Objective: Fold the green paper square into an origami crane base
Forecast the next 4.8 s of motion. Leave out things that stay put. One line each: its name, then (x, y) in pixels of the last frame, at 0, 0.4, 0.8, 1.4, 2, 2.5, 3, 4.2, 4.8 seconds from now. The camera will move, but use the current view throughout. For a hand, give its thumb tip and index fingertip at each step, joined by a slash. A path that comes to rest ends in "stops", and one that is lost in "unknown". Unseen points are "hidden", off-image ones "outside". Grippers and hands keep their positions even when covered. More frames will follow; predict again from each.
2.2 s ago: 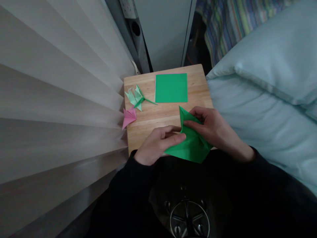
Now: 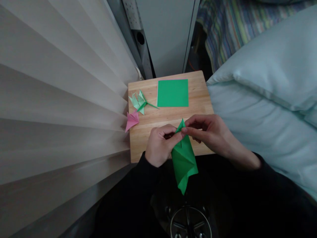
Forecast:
creased green origami paper: (184, 157) (185, 165) (185, 166) (185, 167) (184, 168) (184, 167) (184, 165) stops
left hand: (187, 132)/(180, 143) (192, 138)/(185, 146) (191, 138)/(185, 146) (191, 139)/(185, 145) (192, 140)/(183, 146) (194, 140)/(182, 147) (190, 137)/(182, 146) (191, 139)/(179, 148) (189, 137)/(180, 146)
right hand: (179, 130)/(184, 131) (179, 129)/(189, 133) (182, 122)/(188, 130) (184, 121)/(187, 128) (186, 121)/(187, 129) (181, 128)/(187, 127) (181, 127)/(187, 128) (187, 118)/(193, 122) (182, 125)/(185, 126)

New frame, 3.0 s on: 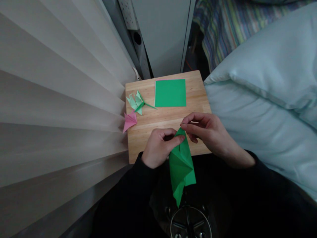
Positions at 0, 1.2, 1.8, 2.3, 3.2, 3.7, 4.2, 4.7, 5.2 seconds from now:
creased green origami paper: (181, 165) (181, 166) (181, 165) (181, 165) (185, 163) (184, 164) (183, 161) (184, 158) (187, 160)
left hand: (188, 137)/(180, 146) (188, 139)/(177, 148) (187, 137)/(178, 147) (186, 138)/(177, 147) (178, 126)/(175, 130) (179, 129)/(176, 133) (174, 124)/(173, 130) (180, 129)/(174, 131) (182, 129)/(175, 133)
right hand: (178, 128)/(185, 128) (184, 118)/(190, 122) (179, 125)/(183, 126) (180, 123)/(183, 127) (176, 132)/(179, 134) (176, 135)/(177, 139) stops

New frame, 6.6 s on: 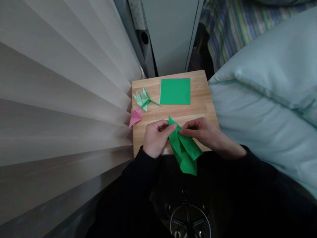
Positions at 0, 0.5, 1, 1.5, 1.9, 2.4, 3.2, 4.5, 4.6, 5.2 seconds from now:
creased green origami paper: (184, 148) (184, 147) (182, 145) (183, 147) (184, 146) (185, 165) (185, 161) (186, 154) (185, 153) (180, 151)
left hand: (181, 125)/(176, 128) (181, 127)/(176, 133) (176, 124)/(171, 134) (177, 125)/(174, 131) (181, 129)/(177, 132) (192, 145)/(188, 146) (189, 142)/(184, 143) (176, 121)/(172, 127) (175, 121)/(171, 127) (178, 123)/(172, 125)

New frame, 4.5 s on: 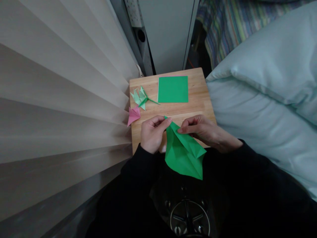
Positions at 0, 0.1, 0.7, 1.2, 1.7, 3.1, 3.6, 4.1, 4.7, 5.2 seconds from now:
creased green origami paper: (184, 151) (183, 149) (178, 148) (181, 141) (178, 141) (174, 123) (173, 114) (174, 116) (173, 116) (175, 120)
left hand: (174, 118)/(170, 125) (173, 118)/(169, 124) (175, 120)/(170, 123) (179, 126)/(177, 128) (179, 127)/(176, 129) (165, 123)/(163, 118) (164, 119)/(163, 118) (155, 118)/(160, 106) (160, 117)/(160, 108) (159, 117)/(158, 112)
right hand: (176, 132)/(185, 134) (177, 132)/(185, 134) (177, 131)/(184, 134) (177, 125)/(180, 129) (177, 126)/(179, 129) (188, 114)/(191, 113) (190, 109)/(193, 112) (207, 93)/(197, 105) (190, 112)/(188, 104) (190, 113)/(189, 105)

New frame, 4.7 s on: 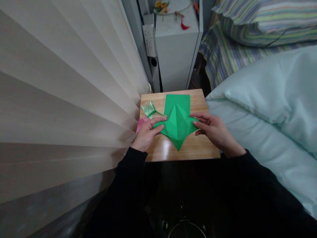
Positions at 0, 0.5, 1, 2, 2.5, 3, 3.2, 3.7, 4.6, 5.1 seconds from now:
creased green origami paper: (177, 126) (178, 129) (176, 128) (177, 130) (176, 134) (178, 138) (178, 141) (178, 142) (182, 153) (189, 146)
left hand: (166, 126)/(166, 119) (165, 126)/(164, 122) (167, 128)/(165, 119) (169, 128)/(167, 120) (170, 129)/(169, 123) (174, 134)/(172, 132) (177, 136)/(176, 135) (178, 137)/(177, 139) (174, 135)/(178, 122) (178, 138)/(178, 122)
right hand: (191, 123)/(190, 117) (190, 125)/(190, 118) (189, 128)/(188, 118) (185, 129)/(185, 123) (183, 131)/(183, 129) (182, 132)/(183, 133) (180, 135)/(181, 136) (179, 137)/(179, 139) (184, 134)/(187, 133) (195, 116)/(189, 122)

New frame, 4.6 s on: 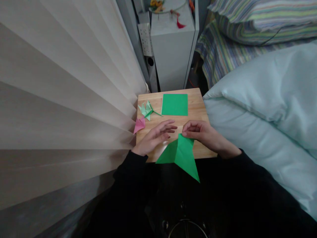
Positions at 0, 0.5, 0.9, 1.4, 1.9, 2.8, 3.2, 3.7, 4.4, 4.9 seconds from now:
creased green origami paper: (180, 153) (187, 146) (177, 136) (179, 140) (179, 142) (176, 122) (173, 121) (173, 126) (174, 131) (175, 121)
left hand: (171, 135)/(176, 122) (176, 138)/(175, 122) (169, 132)/(170, 125) (176, 138)/(178, 130) (173, 136)/(175, 130) (162, 122)/(162, 120) (162, 123)/(162, 118) (163, 123)/(161, 114) (173, 139)/(174, 134) (166, 123)/(166, 120)
right hand: (181, 134)/(184, 133) (192, 116)/(186, 121) (184, 133)/(185, 128) (180, 131)/(182, 133) (181, 130)/(180, 125) (184, 123)/(184, 121) (181, 128)/(182, 121) (185, 122)/(187, 124) (179, 137)/(182, 136) (181, 128)/(183, 128)

